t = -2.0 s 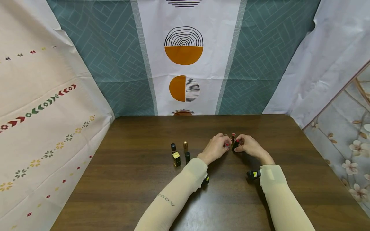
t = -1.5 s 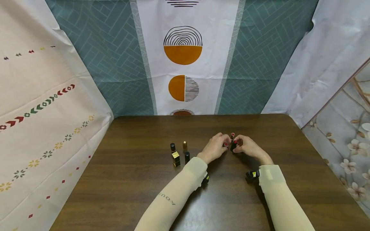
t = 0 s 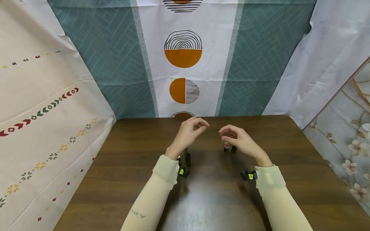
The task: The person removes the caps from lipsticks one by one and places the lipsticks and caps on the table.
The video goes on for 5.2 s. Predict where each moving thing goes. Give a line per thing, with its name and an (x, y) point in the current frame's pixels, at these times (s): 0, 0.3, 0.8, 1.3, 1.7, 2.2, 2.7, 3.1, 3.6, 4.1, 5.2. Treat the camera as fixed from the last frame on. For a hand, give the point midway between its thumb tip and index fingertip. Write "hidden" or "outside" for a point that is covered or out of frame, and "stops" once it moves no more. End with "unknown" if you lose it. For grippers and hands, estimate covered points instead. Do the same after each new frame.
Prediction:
round black and gold lipstick: (188, 164) (188, 164) (188, 164) (188, 164) (188, 164) (188, 164) (188, 164) (189, 164) (192, 160) (200, 149) (205, 141)
round black lipstick cap: (188, 158) (188, 158) (188, 158) (188, 158) (188, 158) (188, 157) (188, 157) (189, 159) (191, 155) (195, 148) (196, 140)
left hand: (206, 127) (200, 132) (193, 137) (191, 142) (192, 149) (192, 157) (191, 158) (191, 155) (191, 151) (192, 146) (196, 141)
right hand: (219, 136) (216, 137) (211, 140) (205, 144) (200, 148) (198, 150) (197, 153) (194, 155) (192, 156) (195, 149) (203, 139)

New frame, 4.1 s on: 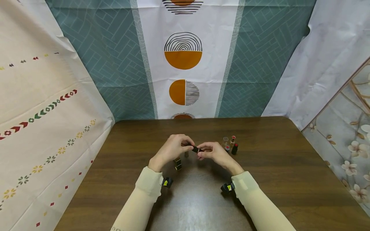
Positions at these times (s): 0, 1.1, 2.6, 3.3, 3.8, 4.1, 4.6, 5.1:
round black and gold lipstick: (201, 151) (206, 142) (208, 139) stops
round black lipstick cap: (195, 150) (197, 142) (200, 140) stops
left hand: (192, 148) (196, 143) (199, 140) (199, 142) stops
right hand: (195, 151) (203, 141) (205, 138) stops

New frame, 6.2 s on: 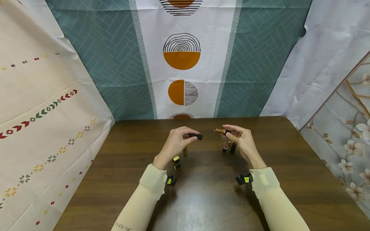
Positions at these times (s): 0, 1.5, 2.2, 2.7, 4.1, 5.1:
round black and gold lipstick: (223, 132) (232, 131) (237, 139) (240, 148) (238, 157) (238, 157)
round black lipstick cap: (197, 136) (209, 138) (219, 147) (224, 151) (229, 158) (229, 159)
left hand: (197, 137) (211, 136) (220, 145) (226, 151) (231, 160) (228, 154)
right hand: (223, 130) (231, 131) (235, 142) (238, 152) (236, 161) (239, 146)

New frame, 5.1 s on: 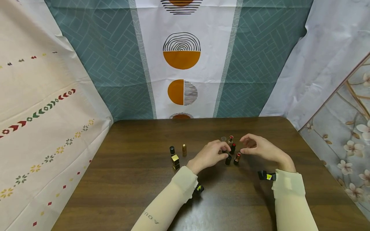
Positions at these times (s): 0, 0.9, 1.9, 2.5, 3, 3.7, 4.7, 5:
square black and gold lipstick: (176, 166) (176, 166) (176, 166) (176, 166) (176, 166) (177, 166) (188, 150) (192, 150)
square black and gold lipstick cap: (175, 160) (175, 160) (175, 160) (175, 160) (177, 160) (176, 158) (181, 149) (185, 149)
left hand: (228, 154) (202, 144) (187, 150) (179, 157) (180, 161) (178, 162) (182, 152) (185, 151)
right hand: (239, 147) (222, 141) (204, 146) (196, 153) (189, 156) (186, 160) (185, 149) (189, 149)

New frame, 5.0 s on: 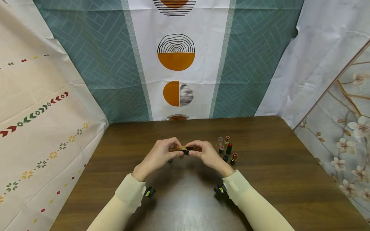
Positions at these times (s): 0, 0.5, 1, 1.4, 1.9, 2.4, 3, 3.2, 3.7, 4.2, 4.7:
square black and gold lipstick: (188, 151) (192, 149) (196, 148) (197, 147) (207, 142) (215, 132) (215, 134) (216, 135) (217, 135) (214, 134) (212, 135)
square black and gold lipstick cap: (181, 150) (185, 148) (188, 148) (189, 146) (180, 142) (187, 138) (196, 140) (198, 142) (202, 143) (202, 138) (201, 139)
left hand: (181, 153) (184, 151) (187, 150) (188, 149) (180, 145) (186, 140) (196, 141) (199, 142) (204, 144) (206, 139) (203, 141)
right hand: (185, 150) (188, 149) (191, 148) (193, 146) (204, 142) (214, 134) (215, 135) (216, 136) (217, 136) (214, 134) (211, 136)

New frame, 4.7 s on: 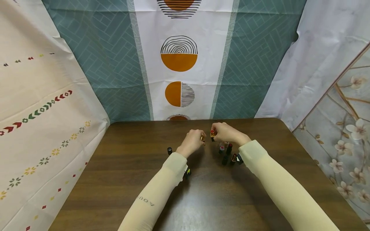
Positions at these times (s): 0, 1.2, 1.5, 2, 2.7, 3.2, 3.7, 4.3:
square black and gold lipstick: (213, 135) (208, 143) stops
left hand: (204, 141) (201, 145) (201, 145) (201, 144) (196, 141) (188, 147) (185, 149) (183, 148)
right hand: (212, 136) (210, 143) (209, 144) (207, 142) (205, 130) (201, 137) (193, 148) (190, 151)

